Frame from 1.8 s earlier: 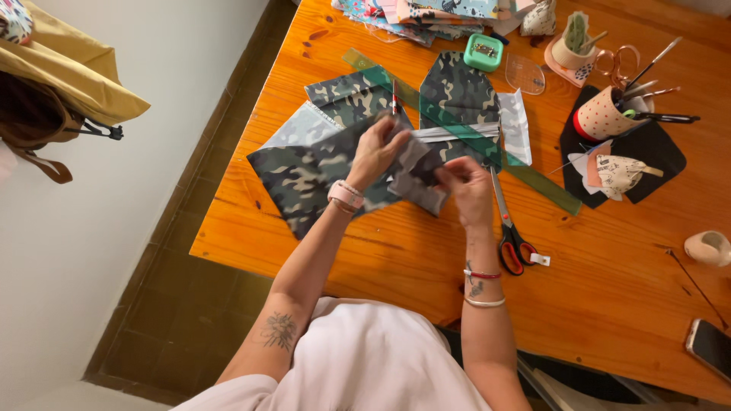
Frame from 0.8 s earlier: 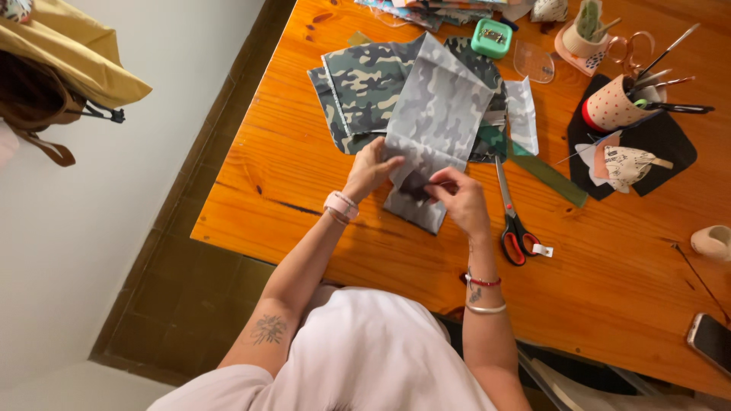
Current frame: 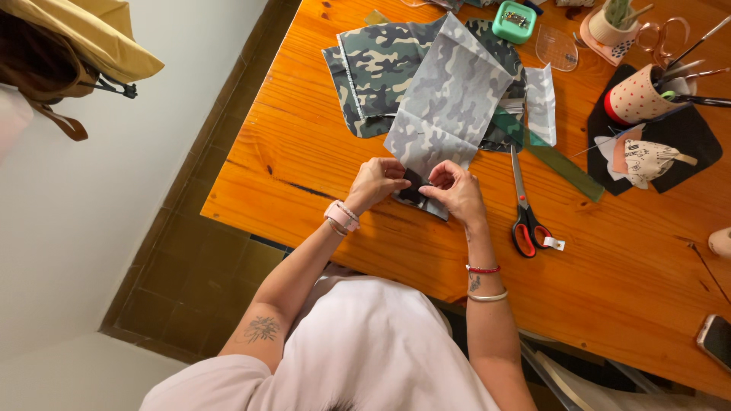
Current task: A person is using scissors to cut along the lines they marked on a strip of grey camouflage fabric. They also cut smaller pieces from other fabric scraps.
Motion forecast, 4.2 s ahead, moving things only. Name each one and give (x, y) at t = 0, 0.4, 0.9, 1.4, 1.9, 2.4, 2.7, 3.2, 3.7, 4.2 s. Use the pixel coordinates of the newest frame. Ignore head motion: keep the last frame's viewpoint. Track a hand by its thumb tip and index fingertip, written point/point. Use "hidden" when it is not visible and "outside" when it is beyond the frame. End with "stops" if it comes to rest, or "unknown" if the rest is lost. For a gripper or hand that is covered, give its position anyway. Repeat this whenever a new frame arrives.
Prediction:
left hand: (410, 185)/(406, 173) (408, 196)/(413, 176) (406, 187)/(406, 174) (407, 188)/(407, 174) (407, 195)/(408, 174) (409, 201)/(409, 174) (410, 199)/(407, 188) (416, 193)/(419, 188) (414, 180)/(405, 186) (415, 182)/(410, 191)
right hand: (420, 192)/(428, 180) (421, 194)/(428, 184) (420, 196)/(427, 185) (416, 206)/(421, 194) (416, 214)/(420, 198) (416, 216)/(418, 198) (416, 217)/(418, 198) (415, 216)/(420, 192) (415, 218)/(420, 191) (420, 203)/(421, 193)

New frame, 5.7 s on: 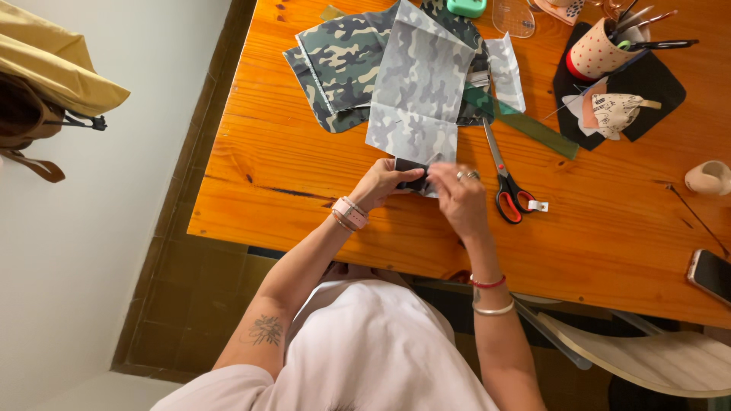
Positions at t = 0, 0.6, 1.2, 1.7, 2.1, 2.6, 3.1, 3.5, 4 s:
small dark fabric square: (411, 175) (416, 175) (420, 174) (422, 176) (429, 171) (444, 161) stops
red and black scissors: (504, 177) (504, 177) (504, 177) (504, 177) (508, 171) (452, 209) (446, 185) stops
left hand: (428, 174)/(421, 174) (424, 176)/(419, 177) (432, 172)/(428, 175) (433, 176)/(429, 176) (435, 170)/(432, 172) (456, 155)/(454, 157) (453, 156)/(453, 157) (454, 157)/(453, 161) (449, 162)/(442, 168)
right hand: (428, 177)/(425, 170) (444, 162)/(435, 152) (452, 161)/(451, 157) (482, 174)/(482, 163) (505, 201)/(516, 191) (446, 238)/(437, 218) (438, 221)/(439, 199) (441, 220)/(435, 204) (438, 220)/(427, 214)

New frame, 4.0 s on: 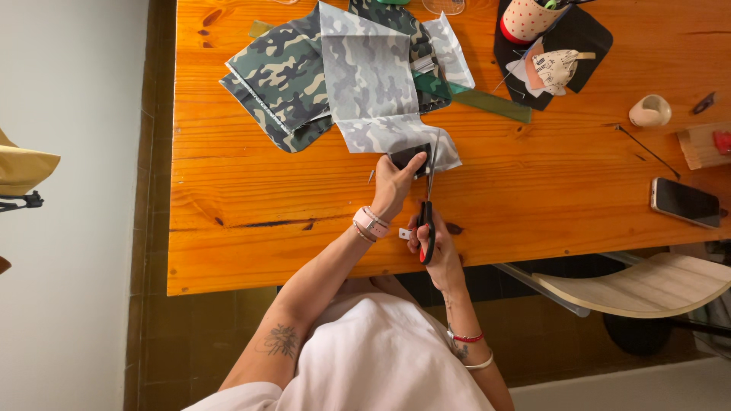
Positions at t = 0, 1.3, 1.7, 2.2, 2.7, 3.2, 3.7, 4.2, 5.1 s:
large camouflage fabric with grey reverse: (365, 82) (364, 83) (364, 85) (361, 85) (348, 94) (339, 103) (344, 100) (339, 101) (343, 78)
small dark fabric square: (411, 159) (407, 173) (403, 175) (400, 175) (384, 185) (370, 189) (369, 188) (364, 189) (369, 181)
red and black scissors: (427, 207) (402, 220) (403, 217) (395, 221) (350, 242) (313, 251) (343, 240) (342, 233) (301, 241)
left hand: (417, 158)/(412, 164) (417, 171)/(406, 178) (414, 173)/(407, 177) (410, 173)/(403, 177) (388, 190)/(379, 190) (381, 191)/(371, 185) (382, 189)/(374, 183) (381, 180)/(372, 174) (383, 184)/(355, 161)
right hand: (423, 223)/(410, 217) (424, 223)/(409, 225) (420, 216)/(409, 223) (416, 218)/(406, 215) (456, 208)/(446, 224) (444, 181)/(436, 196) (441, 182)/(435, 194) (435, 181)/(433, 193) (380, 177)/(378, 157)

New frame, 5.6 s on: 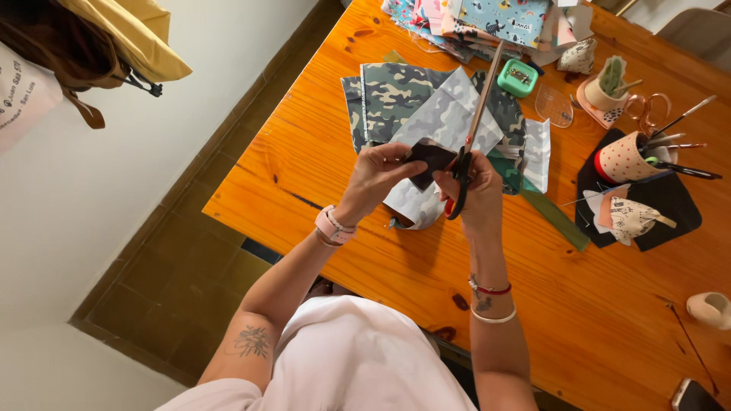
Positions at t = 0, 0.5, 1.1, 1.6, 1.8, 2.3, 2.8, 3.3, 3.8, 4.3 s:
red and black scissors: (466, 154) (473, 161) (471, 164) (472, 165) (478, 167) (468, 184) (448, 207) (445, 207) (444, 209) (447, 203)
left hand: (427, 168)/(424, 157) (423, 149)/(423, 154) (439, 155)/(432, 159) (439, 154)/(429, 158) (446, 164)/(436, 162) (436, 150)/(428, 153) (438, 148)/(430, 149) (433, 144)/(426, 149) (436, 146)/(426, 152) (441, 153)/(432, 158)
right hand: (431, 174)/(450, 167) (435, 169)/(455, 168) (430, 180)/(449, 177) (430, 180)/(450, 176) (440, 182)/(457, 179) (441, 199)/(448, 194) (445, 232)/(432, 220) (438, 230)/(432, 222) (431, 230)/(431, 223) (433, 221)/(432, 217)

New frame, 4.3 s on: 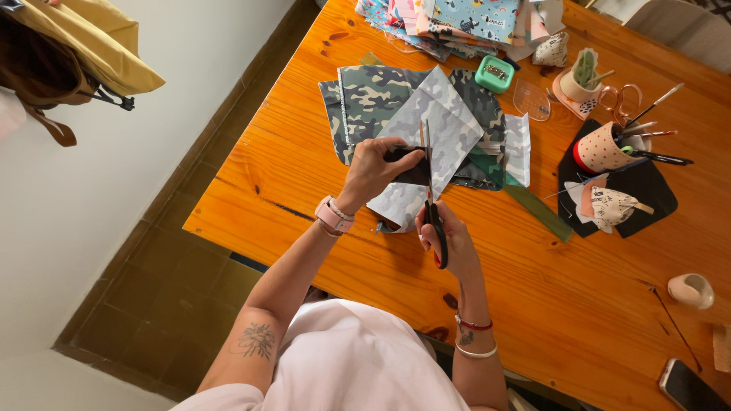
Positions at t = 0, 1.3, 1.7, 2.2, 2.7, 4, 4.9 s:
small dark fabric square: (411, 166) (418, 192) (421, 172) (420, 175) (418, 176) (414, 170) (411, 171)
red and black scissors: (431, 203) (463, 165) (476, 182) (475, 181) (476, 183) (422, 215) (419, 216)
left hand: (421, 154)/(413, 160) (430, 206)/(429, 162) (416, 158)/(414, 164) (419, 160)/(418, 165) (429, 159)/(424, 160) (422, 154)/(418, 154) (420, 153)/(416, 156)
right hand: (418, 223)/(417, 219) (429, 183)/(448, 175) (426, 182)/(445, 183) (426, 186)/(444, 185) (426, 186)/(445, 186) (417, 234)/(404, 225) (408, 234)/(403, 229)

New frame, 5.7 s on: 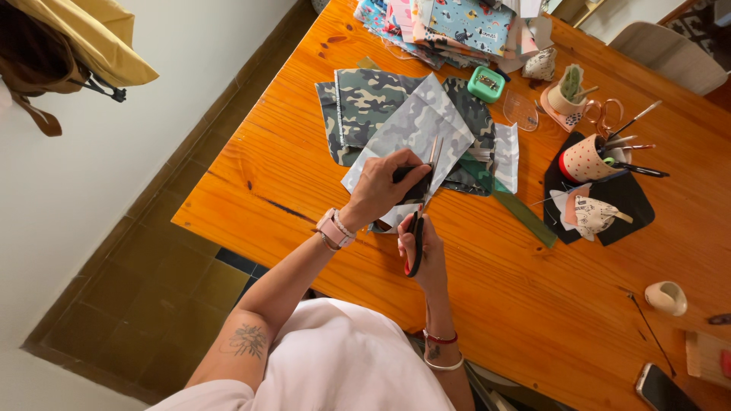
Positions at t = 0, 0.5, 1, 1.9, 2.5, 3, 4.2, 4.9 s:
large camouflage fabric with grey reverse: (415, 126) (415, 126) (415, 126) (415, 126) (420, 136) (451, 145) (571, 147) (519, 178)
small dark fabric square: (415, 184) (504, 219) (497, 225) (447, 190) (389, 138) (403, 141) (408, 218) (408, 218)
red and black scissors: (420, 213) (467, 247) (490, 277) (502, 271) stops
left hand: (424, 170)/(421, 171) (487, 208)/(484, 207) (478, 205)/(478, 208) (437, 173)/(445, 177) (373, 135)/(370, 136) (387, 137)/(383, 144) (503, 166)/(487, 181) (570, 143)/(529, 141)
right hand: (404, 230)/(401, 228) (447, 257)/(445, 258) (470, 285)/(495, 293) (441, 194)/(454, 185) (409, 176)/(455, 157) (485, 170)/(500, 152) outside (553, 149)/(582, 96)

